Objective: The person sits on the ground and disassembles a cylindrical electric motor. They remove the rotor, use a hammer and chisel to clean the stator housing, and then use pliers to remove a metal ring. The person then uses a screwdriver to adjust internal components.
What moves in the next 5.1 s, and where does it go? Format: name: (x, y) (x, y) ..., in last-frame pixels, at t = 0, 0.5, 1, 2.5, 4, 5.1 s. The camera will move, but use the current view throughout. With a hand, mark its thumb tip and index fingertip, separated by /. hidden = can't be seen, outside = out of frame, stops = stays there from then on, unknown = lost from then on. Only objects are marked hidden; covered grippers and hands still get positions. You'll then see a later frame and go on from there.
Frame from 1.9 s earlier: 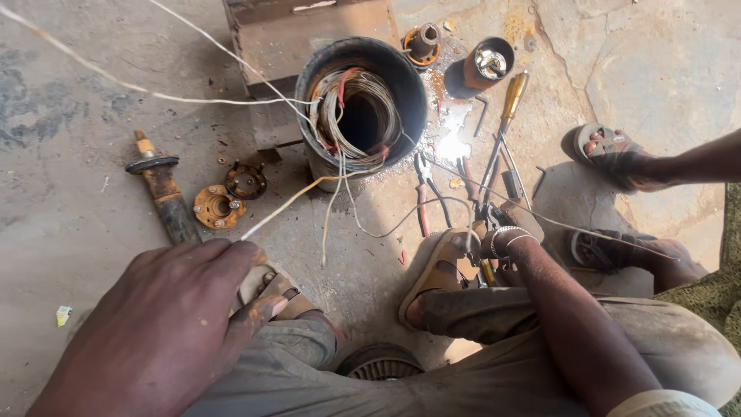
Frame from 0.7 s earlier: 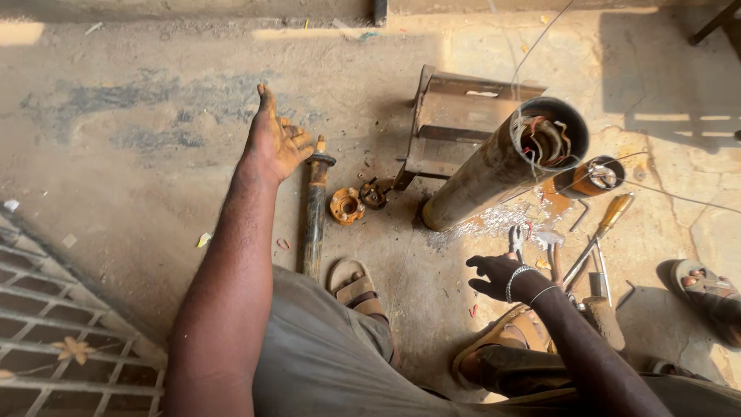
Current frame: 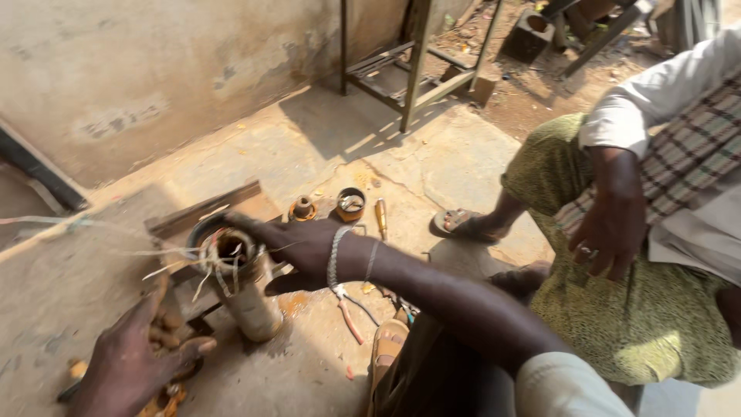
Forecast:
cylindrical motor stator housing: (241, 281) (246, 278) (231, 247) (238, 283) (257, 279) (254, 279)
left hand: (204, 345)/(156, 280) (216, 271)/(204, 221) unknown
right hand: (270, 289)/(236, 214) (220, 255)/(198, 226) (222, 263)/(207, 252) (235, 243)/(226, 232) (236, 248)/(235, 238) (255, 280)/(249, 243)

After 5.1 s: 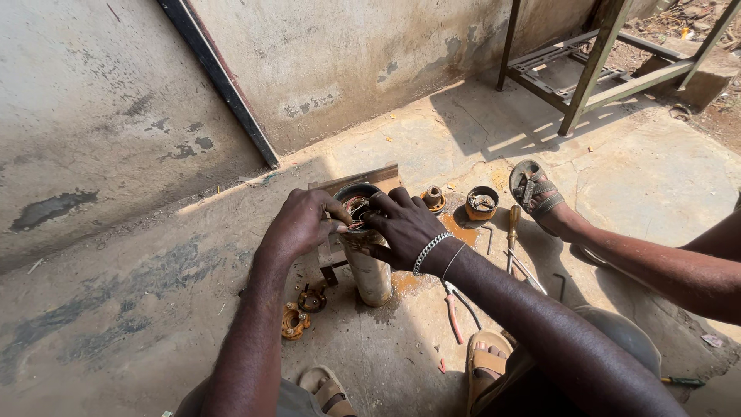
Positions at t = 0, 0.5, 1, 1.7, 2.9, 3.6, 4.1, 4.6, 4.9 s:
left hand: (346, 230)/(348, 221) (341, 213)/(348, 209) (359, 203)/(358, 193) (349, 209)/(340, 176) (352, 217)/(352, 181) (352, 215)/(354, 184) (345, 207)/(335, 189) unknown
right hand: (366, 252)/(369, 219) (364, 260)/(356, 214) (359, 252)/(367, 228) (387, 220)/(382, 162) (378, 244)/(371, 204) (377, 244)/(369, 204) (375, 262)/(359, 199) (352, 267)/(340, 203) (346, 273)/(338, 204)

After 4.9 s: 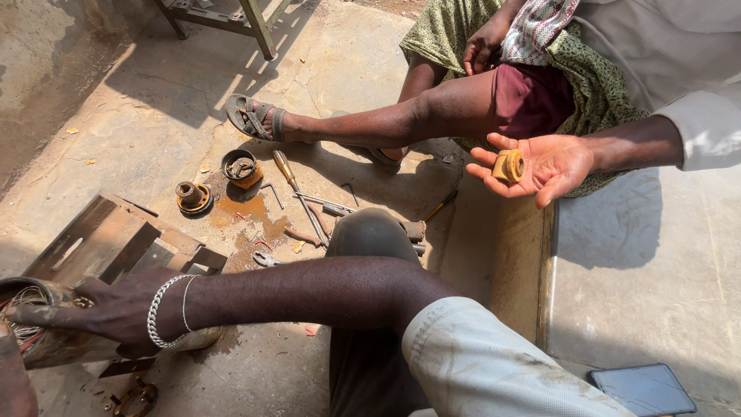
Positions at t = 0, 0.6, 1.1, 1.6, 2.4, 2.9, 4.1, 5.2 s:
cylindrical motor stator housing: (87, 336) (70, 343) (137, 312) (243, 339) (256, 379) (24, 367) (200, 319) (73, 343)
left hand: (30, 304)/(10, 291) outside (58, 315)/(90, 296) (168, 340)/(207, 311) (176, 391)/(206, 373) outside/(24, 408) (103, 366)/(136, 338) (99, 341)/outside
right hand: (101, 370)/outside (34, 356)/(15, 279) (104, 240)/(92, 274) (196, 318)/(205, 311) (194, 385)/(196, 350) (95, 352)/(84, 314) (187, 310)/(183, 296) (147, 303)/(141, 300)

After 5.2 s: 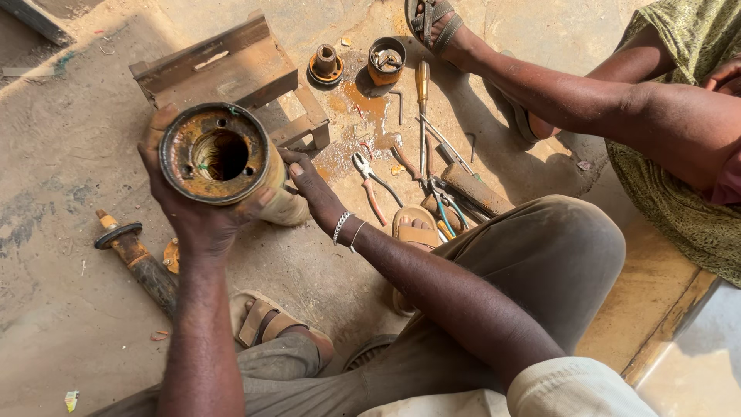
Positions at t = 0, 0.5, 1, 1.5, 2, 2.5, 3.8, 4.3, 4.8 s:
cylindrical motor stator housing: (232, 164) (221, 159) (233, 153) (239, 146) (238, 172) (231, 178) (226, 187) (236, 179) (224, 182)
dark green steel chisel: (443, 152) (441, 144) (439, 140) (438, 137) outside outside (173, 18) (114, 79) (23, 51)
left hand: (275, 182)/(174, 116) (261, 205)/(187, 122) (260, 206)/(191, 116) (275, 191)/(206, 99) (267, 185)/(185, 111) (242, 188)/(209, 152) (230, 192)/(201, 157) (233, 185)/(200, 144) (228, 192)/(140, 124)
right hand: (295, 161)/(276, 150) (422, 179)/(422, 169) (445, 155)/(455, 147) (423, 118)/(425, 95) outside outside (217, 92)/(179, 7) (198, 128)/(166, 56) (157, 108)/(113, 28)

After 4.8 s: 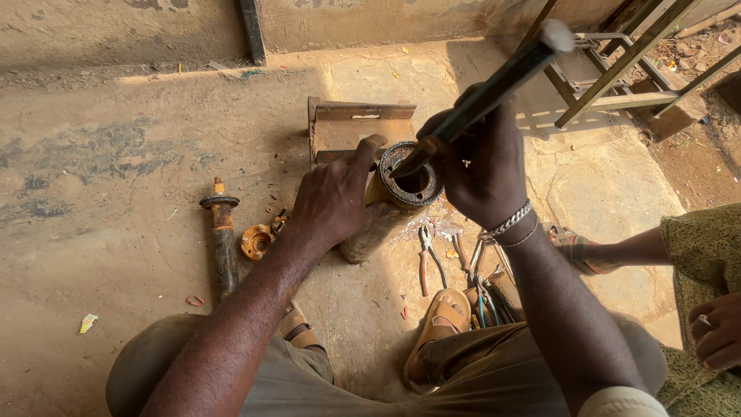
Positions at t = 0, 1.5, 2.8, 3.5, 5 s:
cylindrical motor stator housing: (391, 199) (394, 200) (412, 174) (390, 195) (391, 195)
dark green steel chisel: (480, 101) (556, 112) hidden (481, 288) (481, 288)
rusty pointed circlip pliers: (462, 254) (462, 254) hidden (491, 252) (564, 189)
left hand: (383, 208)/(372, 142) (392, 213)/(387, 182) (434, 225)/(379, 131) (415, 219)/(409, 141) (415, 221)/(394, 145)
right hand: (430, 140)/(461, 99) (491, 135)/(535, 102) (447, 253)/(461, 238) (474, 236)/(476, 239) (581, 164)/(569, 159)

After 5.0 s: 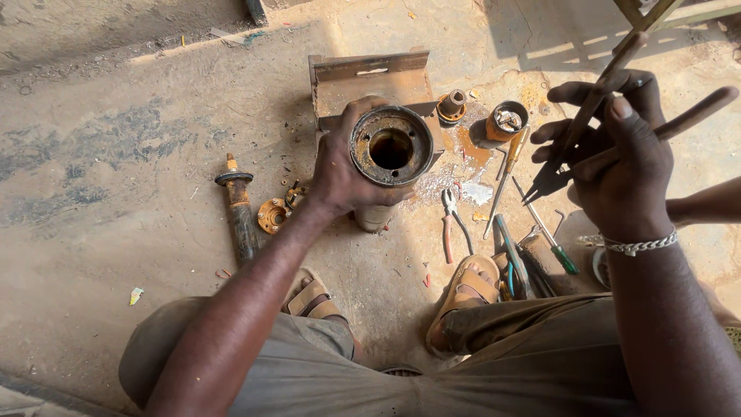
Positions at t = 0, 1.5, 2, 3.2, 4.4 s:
cylindrical motor stator housing: (386, 162) (398, 153) stops
rusty pointed circlip pliers: (596, 141) (492, 80) (497, 83) (486, 79) (475, 109)
left hand: (415, 190)/(386, 103) (438, 181)/(388, 111) stops
right hand: (620, 106)/(606, 99) (508, 86)/(459, 81) (513, 107)/(461, 99) (477, 86)/(446, 88) (489, 143)/(445, 109)

